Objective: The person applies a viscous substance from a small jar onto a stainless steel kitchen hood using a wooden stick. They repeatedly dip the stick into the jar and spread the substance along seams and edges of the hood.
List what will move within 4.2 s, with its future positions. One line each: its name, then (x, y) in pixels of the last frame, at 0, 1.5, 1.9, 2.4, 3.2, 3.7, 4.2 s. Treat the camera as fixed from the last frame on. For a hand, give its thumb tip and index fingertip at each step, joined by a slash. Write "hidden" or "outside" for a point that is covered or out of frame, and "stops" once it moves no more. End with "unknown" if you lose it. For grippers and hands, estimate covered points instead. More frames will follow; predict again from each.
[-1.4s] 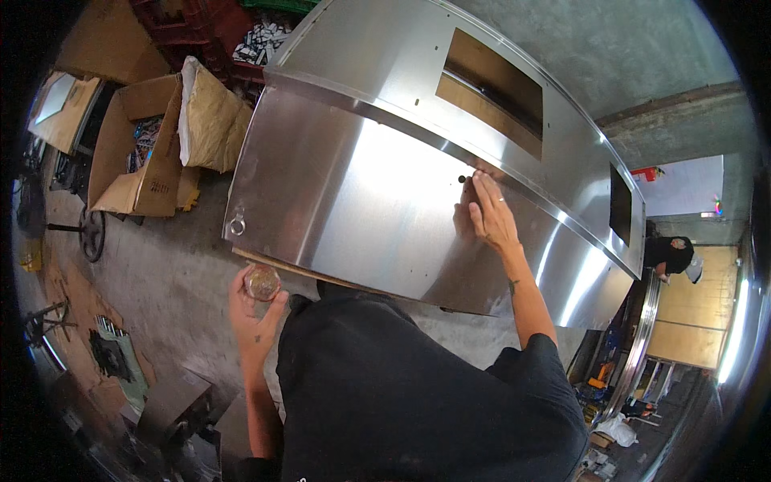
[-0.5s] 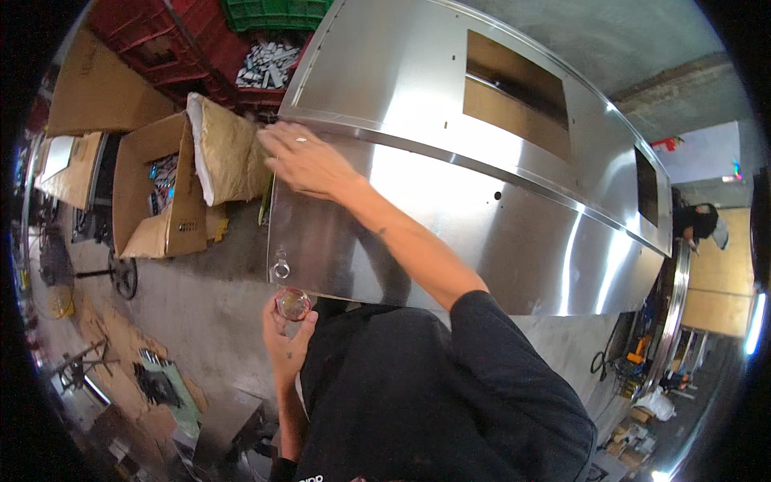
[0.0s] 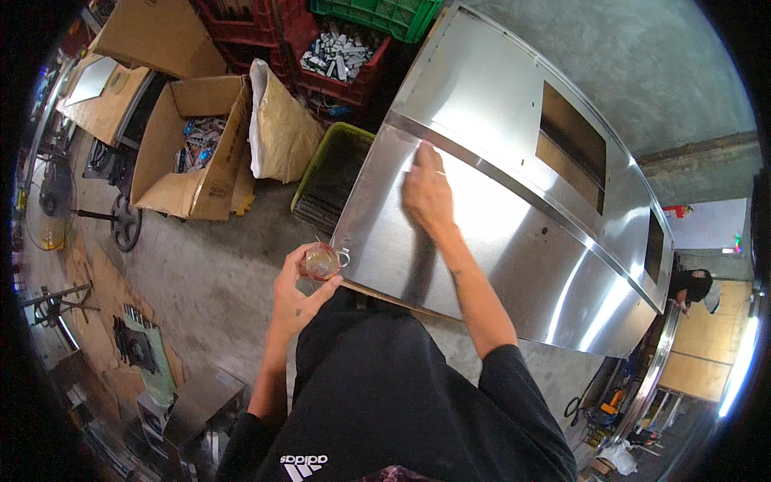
small clear jar with red label: (319, 261) (279, 270) (280, 265) (290, 293) (204, 210) (218, 182) (247, 168)
thin wooden stick: hidden (276, 258) (277, 250) (282, 279) (200, 197) hidden hidden
left hand: (337, 279)/(315, 245) (294, 280)/(271, 258) (295, 277)/(272, 254) (307, 302)/(279, 281) (213, 217)/(200, 199) (225, 193)/(213, 172) (252, 185)/(244, 149)
right hand: (411, 168)/(424, 145) (440, 84)/(439, 82) (404, 93)/(419, 81) (331, 92)/(329, 95) (431, 78)/(432, 61) (297, 200)/(297, 196) (244, 150)/(250, 125)

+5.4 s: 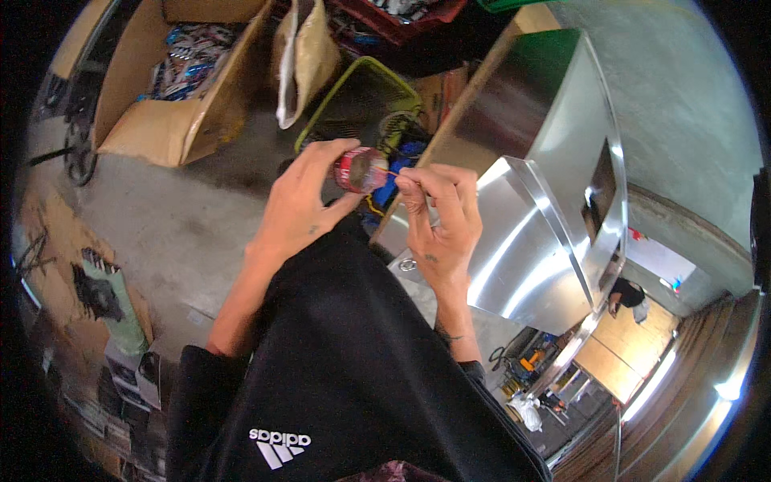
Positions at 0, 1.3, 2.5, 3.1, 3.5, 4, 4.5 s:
small clear jar with red label: (360, 170) (311, 162) (308, 165) (308, 166) (333, 168) (400, 188) (415, 193)
thin wooden stick: (388, 172) (521, 121) (518, 120) (518, 120) (493, 146) (425, 195) (450, 208)
left hand: (353, 193)/(352, 142) (320, 179)/(301, 139) (316, 182)/(297, 144) (316, 184)/(297, 145) (339, 188)/(324, 145) (390, 210)/(408, 163) (403, 213)/(425, 170)
right hand: (403, 182)/(410, 172) (523, 112)/(522, 111) (521, 111)/(521, 110) (522, 112)/(520, 111) (514, 145)/(510, 147) (422, 203)/(438, 196) (447, 216)/(461, 215)

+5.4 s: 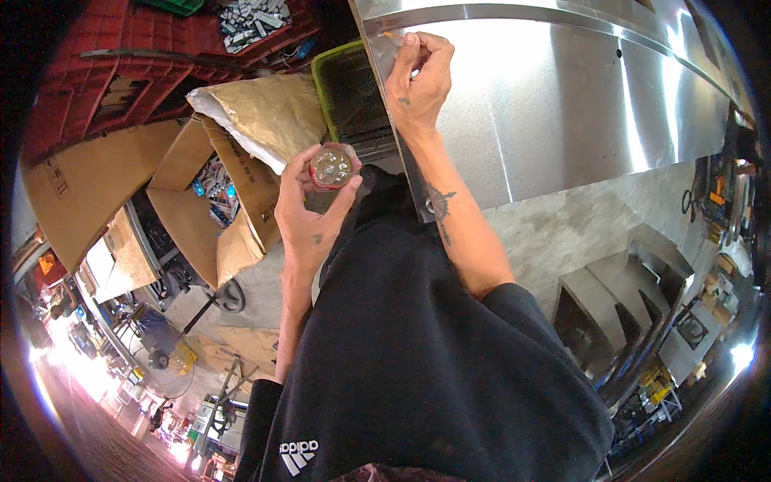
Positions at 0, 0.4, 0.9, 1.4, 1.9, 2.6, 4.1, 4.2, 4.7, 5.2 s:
small clear jar with red label: (333, 166) (334, 164) (335, 164) (335, 164) (335, 165) (337, 166) (340, 171) (339, 169) (341, 171) (339, 149)
thin wooden stick: (395, 36) (393, 37) (393, 36) (393, 37) (392, 36) (394, 36) (394, 37) (393, 35) (410, 38) (365, 139)
right hand: (405, 38)/(415, 41) (401, 39)/(411, 44) (400, 39)/(410, 43) (401, 41)/(411, 46) (399, 40)/(409, 44) (400, 39)/(410, 44) (401, 41)/(411, 45) (399, 39)/(410, 42) (418, 41)/(422, 46) (383, 142)/(392, 137)

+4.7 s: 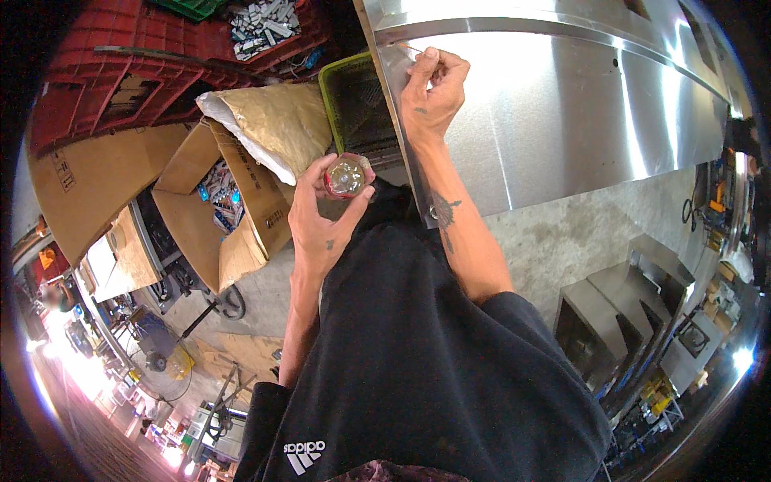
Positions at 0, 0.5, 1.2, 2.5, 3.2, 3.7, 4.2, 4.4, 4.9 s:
small clear jar with red label: (348, 176) (347, 154) (342, 154) (422, 100) (413, 101) stops
thin wooden stick: (416, 49) (373, 142) (377, 126) (547, 48) (536, 41) stops
left hand: (366, 191)/(328, 157) (362, 173)/(326, 138) (359, 170)/(319, 138) (444, 109)/(408, 78) (434, 107)/(400, 80) stops
right hand: (423, 53)/(427, 57) (390, 145)/(399, 141) (396, 131)/(406, 126) (562, 56)/(556, 59) (549, 48)/(549, 51) stops

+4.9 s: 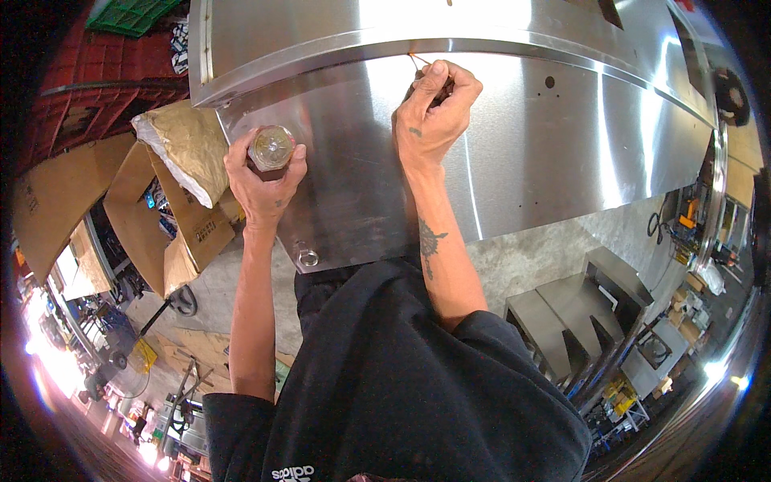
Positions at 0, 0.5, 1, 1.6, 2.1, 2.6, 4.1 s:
small clear jar with red label: (271, 148) (271, 143) (312, 143) (378, 198) (484, 182) (476, 119) (421, 115)
thin wooden stick: (422, 59) (434, 62) (374, 174) (400, 231) (518, 204) (588, 143) (542, 67)
left hand: (301, 149)/(250, 132) (300, 144)/(256, 125) (331, 156)/(295, 127) (384, 214)/(367, 182) (476, 197)/(488, 165) (484, 137)/(471, 98) (430, 124)/(421, 89)
right hand: (432, 66)/(437, 69) (446, 74)/(445, 76) (395, 192)/(397, 178) (418, 241)/(424, 236) (521, 212)/(531, 208) (589, 153)/(592, 152) (548, 78)/(552, 81)

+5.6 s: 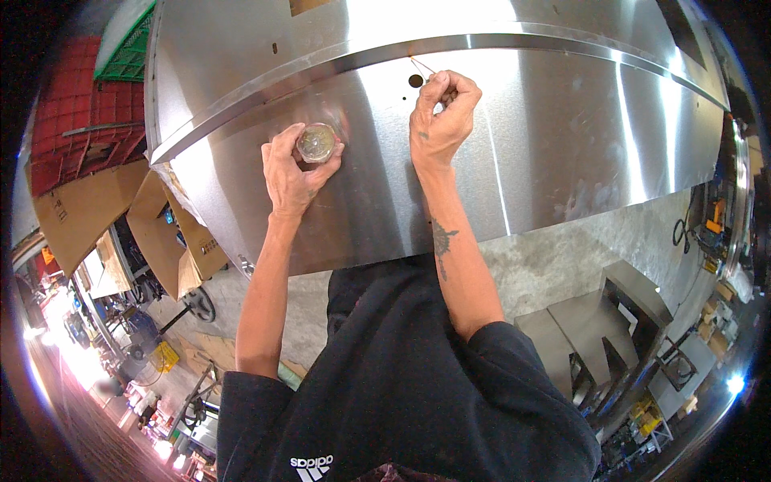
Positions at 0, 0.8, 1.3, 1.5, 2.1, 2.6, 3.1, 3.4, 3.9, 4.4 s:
small clear jar with red label: (314, 145) (334, 134) (343, 135) (331, 135) (281, 149) (279, 152) (278, 153) (279, 154) (279, 150) (415, 165)
thin wooden stick: (423, 65) (347, 147) (349, 144) (386, 134) (575, 69) (571, 60) (571, 60) (571, 60) (574, 66) (462, 176)
left hand: (336, 151)/(299, 123) (348, 149)/(315, 118) (354, 150)/(324, 119) (348, 147)/(316, 118) (305, 137)/(259, 140) (305, 138)/(256, 146) (305, 138)/(256, 146) (307, 139)/(256, 147) (308, 139)/(259, 143) (420, 182)/(395, 150)
right hand: (431, 75)/(440, 78) (359, 152)/(367, 148) (358, 150)/(364, 144) (403, 147)/(413, 145) (585, 79)/(584, 82) (584, 73)/(585, 77) (582, 72)/(584, 78) (581, 72)/(582, 77) (586, 80)/(585, 83) (481, 182)/(490, 176)

